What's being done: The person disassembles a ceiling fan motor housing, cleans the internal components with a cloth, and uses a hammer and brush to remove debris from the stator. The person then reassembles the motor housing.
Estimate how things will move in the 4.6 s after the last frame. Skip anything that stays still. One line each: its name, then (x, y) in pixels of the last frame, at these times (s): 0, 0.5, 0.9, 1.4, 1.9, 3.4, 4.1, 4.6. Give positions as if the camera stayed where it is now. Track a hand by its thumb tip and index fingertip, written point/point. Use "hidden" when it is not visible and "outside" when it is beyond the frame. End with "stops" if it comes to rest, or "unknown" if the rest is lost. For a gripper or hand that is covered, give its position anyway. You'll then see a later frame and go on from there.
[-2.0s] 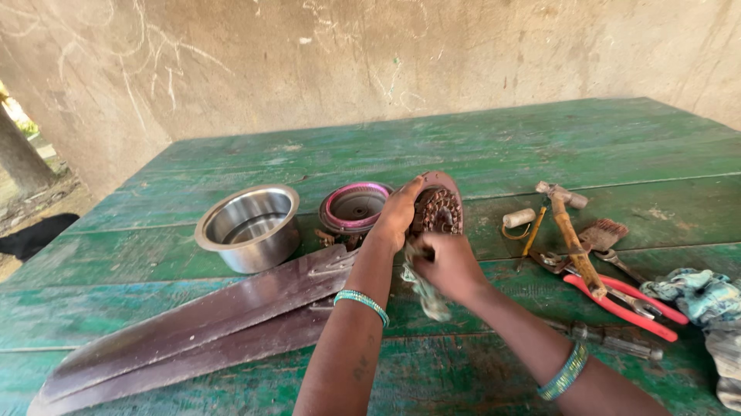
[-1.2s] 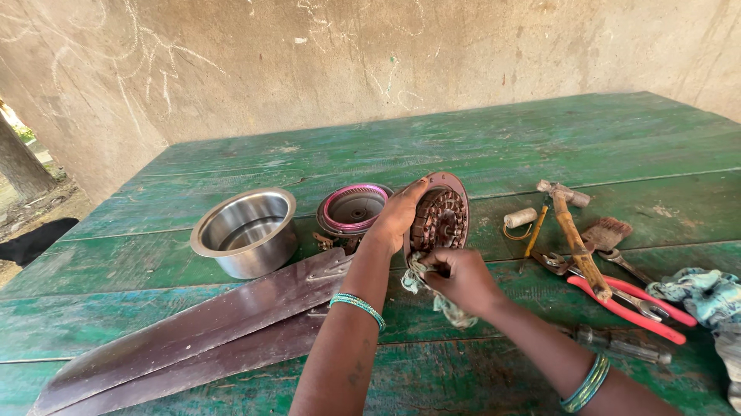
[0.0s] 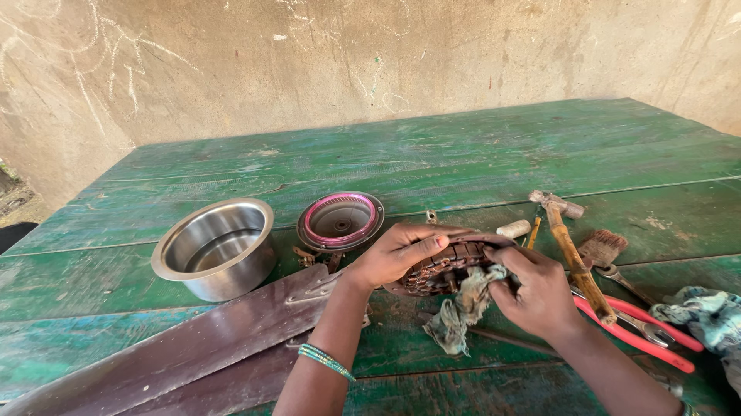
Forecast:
round maroon motor housing with copper stator: (449, 262) (446, 253) (457, 248) (466, 257) (454, 251) (447, 256) (439, 253) (433, 250)
small dirty blue-grey rag: (462, 310) (464, 309) (463, 317) (480, 311) (503, 310) stops
flat brown paintbrush: (599, 251) (599, 251) (599, 251) (599, 251) hidden (551, 212) (533, 199) (526, 242)
left hand: (446, 240)/(467, 237) (437, 211)/(445, 222) (468, 199)/(465, 204) (486, 216)/(482, 222) (461, 202)/(455, 208) (439, 202)/(440, 211) (428, 261)/(414, 208) (415, 212)/(415, 211)
right hand: (498, 278)/(494, 254) (501, 275)/(497, 250) (490, 287)/(486, 264) (520, 270)/(515, 248) (583, 263)/(574, 254) (637, 182)/(630, 171) (636, 184)/(645, 175) (569, 232)/(569, 229)

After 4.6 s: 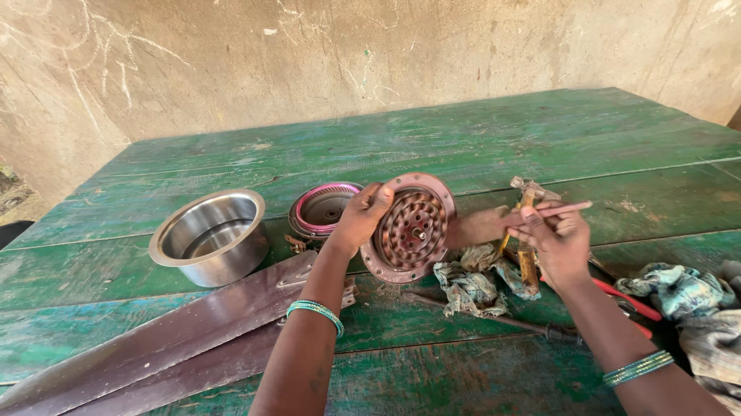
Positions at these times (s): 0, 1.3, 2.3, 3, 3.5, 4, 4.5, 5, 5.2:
round maroon motor housing with copper stator: (411, 228) (411, 230) (412, 228) (414, 234) (392, 239) (395, 230) (404, 226) stops
flat brown paintbrush: (500, 222) (477, 172) (461, 166) (496, 205) (466, 195) (458, 174) (462, 173) (489, 206) (468, 175)
left hand: (393, 192)/(395, 193) (385, 191)/(398, 196) (384, 189)/(399, 195) (407, 206)/(401, 200) (387, 182)/(379, 188) (360, 194)/(359, 202) (398, 178)/(395, 179) (389, 181)/(384, 183) (387, 181)/(386, 181)
right hand: (529, 207)/(530, 205) (514, 162)/(520, 159) (492, 145)/(495, 140) (531, 200)/(532, 196) (496, 185)/(498, 182) (474, 160)/(479, 153) (482, 163)/(485, 158) (518, 194)/(521, 191) (489, 159)/(494, 157)

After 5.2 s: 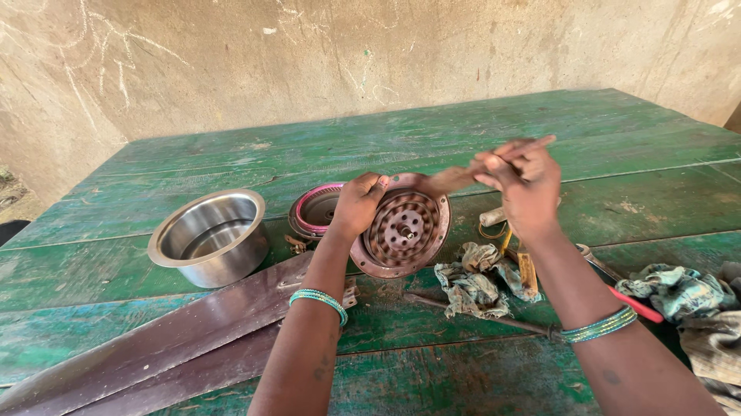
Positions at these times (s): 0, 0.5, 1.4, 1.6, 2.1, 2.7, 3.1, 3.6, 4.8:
round maroon motor housing with copper stator: (402, 226) (404, 227) (392, 230) (391, 228) (399, 212) (401, 217) (401, 215) (401, 218) (393, 216)
flat brown paintbrush: (469, 174) (492, 216) (437, 163) (456, 179) (471, 176) (411, 170) (484, 195) (425, 170) (460, 172)
left hand: (386, 181)/(385, 180) (397, 180)/(389, 184) (375, 177)/(378, 173) (376, 176)/(377, 174) (367, 176)/(360, 176) (392, 149)/(389, 168) (393, 166)/(392, 173) (395, 164)/(392, 175) (380, 173)/(379, 169)
right hand: (490, 158)/(494, 156) (521, 200)/(523, 198) (455, 150)/(460, 143) (483, 167)/(484, 165) (488, 164)/(490, 160) (427, 164)/(422, 166) (506, 180)/(511, 176) (443, 164)/(444, 161) (479, 163)/(484, 158)

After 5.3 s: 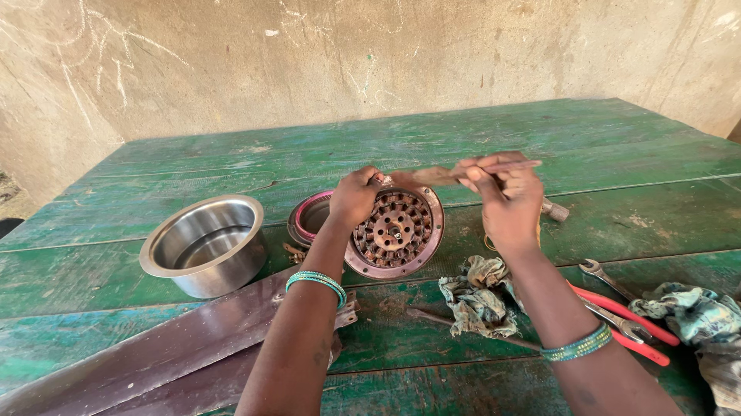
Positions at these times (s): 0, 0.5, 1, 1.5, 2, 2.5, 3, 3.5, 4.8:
flat brown paintbrush: (447, 174) (434, 174) (461, 182) (437, 176) (472, 210) (431, 180) (468, 237) (484, 214) (443, 189)
left hand: (380, 178)/(380, 177) (385, 163)/(383, 175) (384, 172)/(380, 178) (373, 180)/(375, 178) (372, 181)/(374, 178) (383, 168)/(376, 181) (412, 187)/(394, 183) (401, 185)/(380, 188) (398, 175)/(390, 183)
right hand: (472, 168)/(476, 162) (458, 166)/(464, 160) (487, 172)/(490, 168) (454, 162)/(457, 159) (495, 194)/(500, 190) (451, 168)/(453, 166) (493, 228)/(499, 227) (508, 205)/(516, 201) (460, 175)/(466, 171)

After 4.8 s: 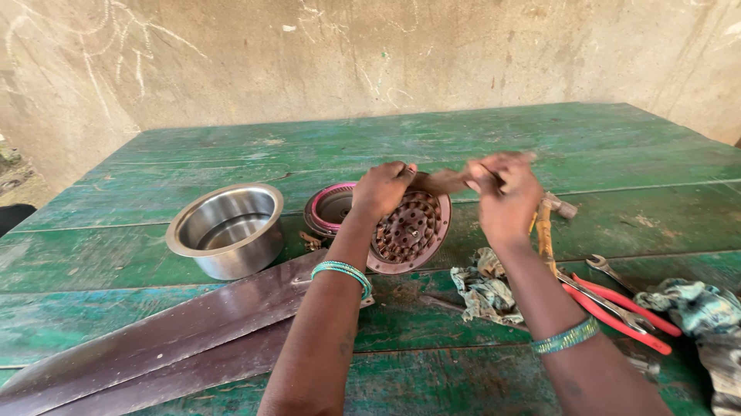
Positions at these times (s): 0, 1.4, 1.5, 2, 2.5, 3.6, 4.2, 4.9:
round maroon motor housing with copper stator: (409, 224) (400, 220) (401, 222) (400, 219) (407, 221) (403, 212) (406, 216) (423, 220)
flat brown paintbrush: (459, 179) (477, 220) (476, 232) (459, 180) (475, 236) (477, 228) (481, 192) (490, 216)
left hand: (415, 166)/(405, 174) (387, 172)/(386, 171) (387, 173)/(386, 172) (389, 173)/(386, 174) (408, 172)/(399, 176) (385, 175)/(386, 162) (390, 178)/(390, 166) (422, 179)/(424, 172)
right hand: (475, 167)/(481, 163) (500, 211)/(508, 211) (502, 220)/(507, 216) (476, 168)/(484, 165) (501, 223)/(506, 224) (500, 219)/(507, 218) (505, 181)/(515, 179) (513, 195)/(523, 194)

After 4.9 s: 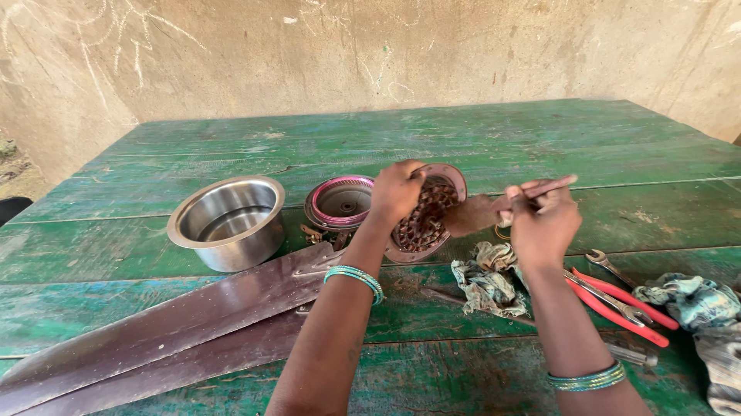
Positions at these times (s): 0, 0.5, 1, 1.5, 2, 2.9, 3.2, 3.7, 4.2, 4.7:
round maroon motor housing with copper stator: (425, 214) (409, 211) (402, 221) (396, 218) (411, 217) (438, 213) (444, 213) (415, 213) (417, 215) (411, 211)
flat brown paintbrush: (491, 209) (489, 183) (415, 205) (458, 233) (502, 197) (589, 199) (588, 203) (599, 216) (581, 233) (624, 256)
left hand: (425, 173)/(426, 166) (407, 162)/(412, 162) (386, 170)/(397, 182) (377, 187)/(367, 169) (412, 216)/(405, 159) (432, 206)/(424, 183) (444, 207)/(437, 177) (409, 196)/(398, 182) (415, 197)/(399, 186) (367, 175)/(365, 190)
right hand: (514, 189)/(523, 188) (522, 160)/(533, 160) (422, 198)/(428, 197) (462, 238)/(466, 233) (509, 202)/(515, 202) (624, 208)/(636, 215) (623, 210)/(632, 217) (631, 222)/(642, 226) (603, 234)/(596, 235) (547, 198)/(544, 195)

